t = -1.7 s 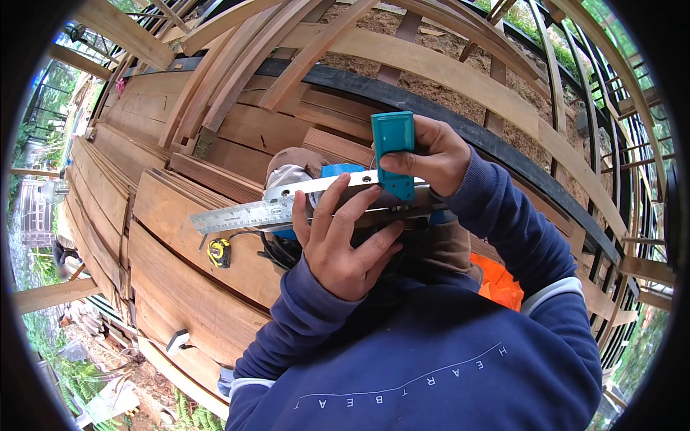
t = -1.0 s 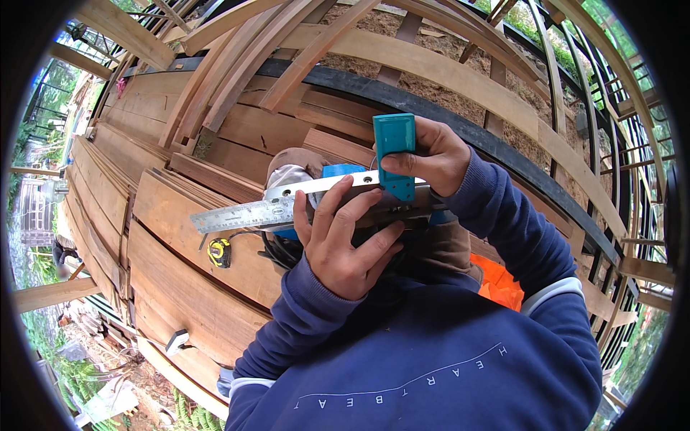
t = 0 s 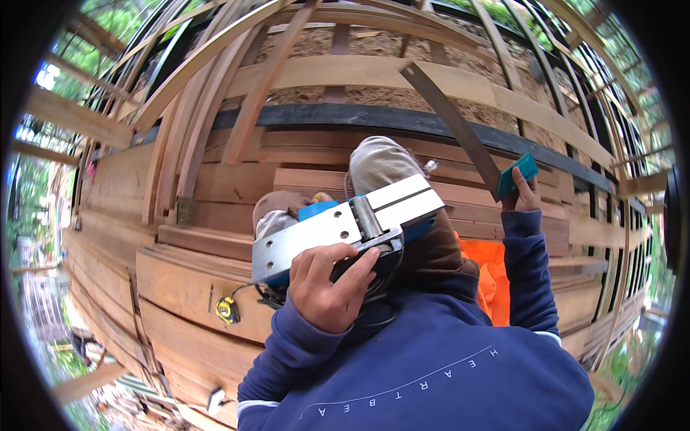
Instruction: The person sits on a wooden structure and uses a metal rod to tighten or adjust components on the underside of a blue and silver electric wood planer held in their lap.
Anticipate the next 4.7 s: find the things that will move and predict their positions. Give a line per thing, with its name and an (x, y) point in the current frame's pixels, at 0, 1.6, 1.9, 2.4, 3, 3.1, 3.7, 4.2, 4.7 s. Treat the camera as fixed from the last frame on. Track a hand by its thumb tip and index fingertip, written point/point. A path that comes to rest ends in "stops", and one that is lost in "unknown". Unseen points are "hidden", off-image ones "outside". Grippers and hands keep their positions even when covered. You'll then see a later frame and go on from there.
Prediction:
blue and silver electric planer: (345, 230) (376, 242) (369, 249) (385, 238) (389, 242) (389, 240) (379, 238) stops
try square with teal handle: (491, 167) (550, 300) (550, 300) (550, 300) hidden hidden hidden hidden hidden
metal T-handle socket wrench: hidden (433, 226) (428, 228) (487, 197) (522, 115) (512, 112) (442, 109) stops
left hand: (363, 276)/(373, 252) (367, 300)/(389, 282) (368, 309)/(403, 287) (395, 295)/(432, 278) (422, 299)/(450, 276) (422, 296)/(449, 273) (417, 293)/(442, 268) stops
right hand: (517, 168)/(520, 163) (454, 210)/(456, 208) (425, 250)/(428, 251) (488, 190)/(484, 187) (538, 127)/(515, 106) (526, 126)/(503, 108) (455, 130)/(434, 123) (449, 136)/(430, 129) (445, 140)/(433, 130)

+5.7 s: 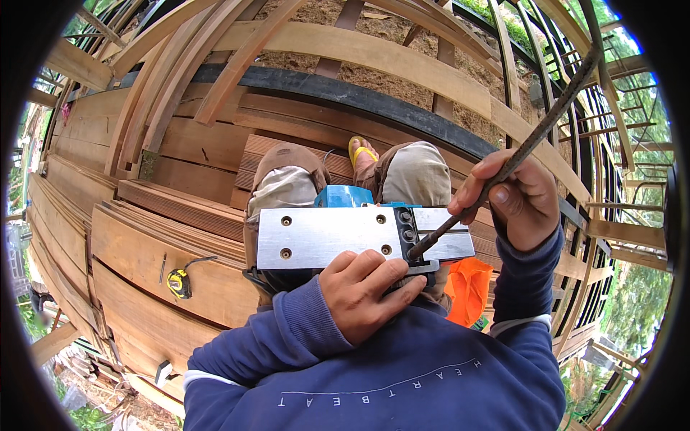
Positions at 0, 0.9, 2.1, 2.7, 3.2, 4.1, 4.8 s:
metal T-handle socket wrench: (517, 157) (524, 167) (508, 146) (508, 145) (511, 144) (553, 135) (564, 170)
right hand: (496, 186)/(476, 169) (475, 202)/(472, 192) (494, 168)/(472, 148) (483, 173)/(467, 155) (469, 182)/(461, 170) unknown

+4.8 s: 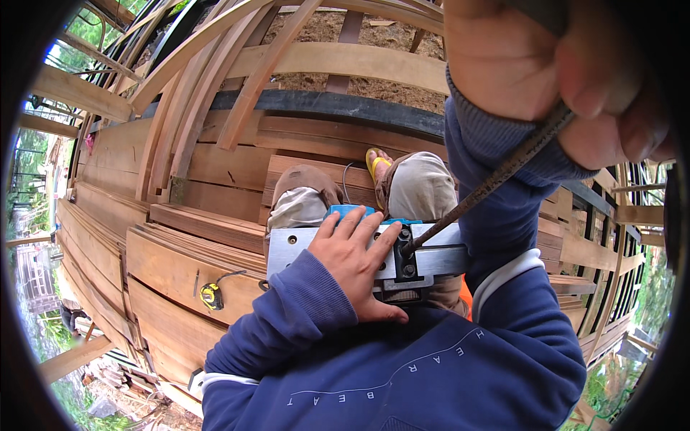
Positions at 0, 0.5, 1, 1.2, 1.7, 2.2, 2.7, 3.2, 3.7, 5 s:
metal T-handle socket wrench: (507, 172) (510, 202) (524, 202) (525, 200) (514, 211) (500, 200) (495, 193) (502, 216) (544, 208) (498, 156)
left hand: (404, 309)/(395, 221) (403, 309)/(397, 227) (402, 308)/(401, 239) (403, 305)/(401, 237) (407, 301)/(401, 236) (407, 300)/(402, 235) (408, 302)/(403, 239) stops
right hand: (616, 74)/(628, 69) (640, 126)/(641, 126) (653, 141)/(643, 138) unknown

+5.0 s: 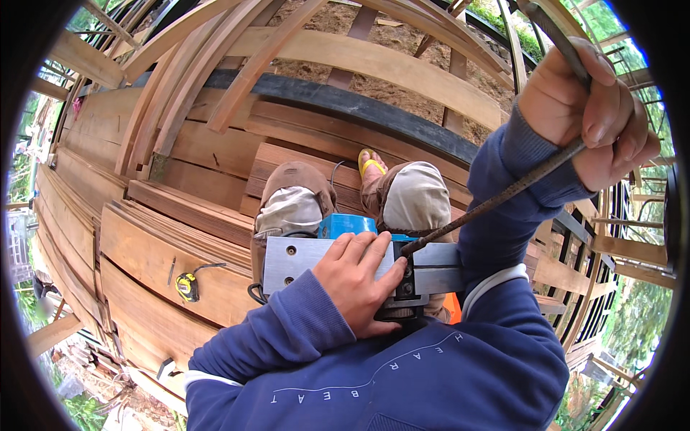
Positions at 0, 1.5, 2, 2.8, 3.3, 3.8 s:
metal T-handle socket wrench: (512, 191) (545, 241) (526, 230) (518, 219) (514, 245) (539, 237)

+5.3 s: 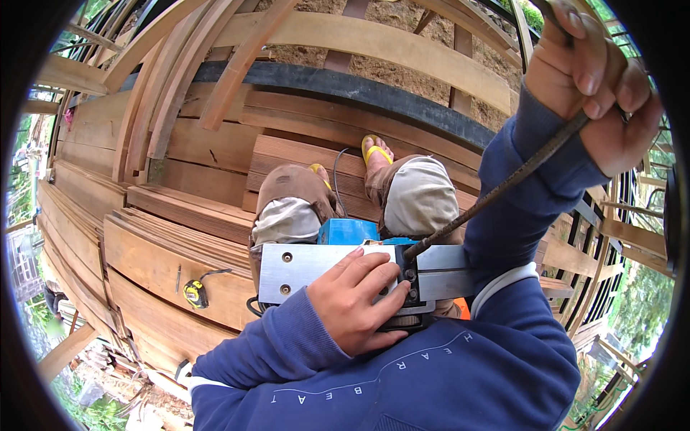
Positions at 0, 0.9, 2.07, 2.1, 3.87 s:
metal T-handle socket wrench: (515, 180) (534, 202) (532, 232) (532, 231) (542, 288)

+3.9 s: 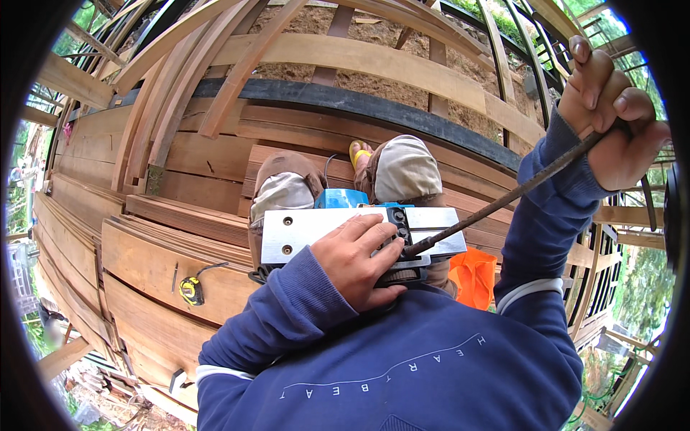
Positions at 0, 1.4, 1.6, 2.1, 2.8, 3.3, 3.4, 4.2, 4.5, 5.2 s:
blue and silver electric planer: hidden (368, 218) (367, 218) (361, 222) (398, 227) (421, 234) (417, 230) (453, 264) (437, 255) (466, 248)
metal T-handle socket wrench: (517, 192) (477, 174) (469, 190) (572, 216) (452, 335) (442, 305) (446, 305) (472, 325) stops

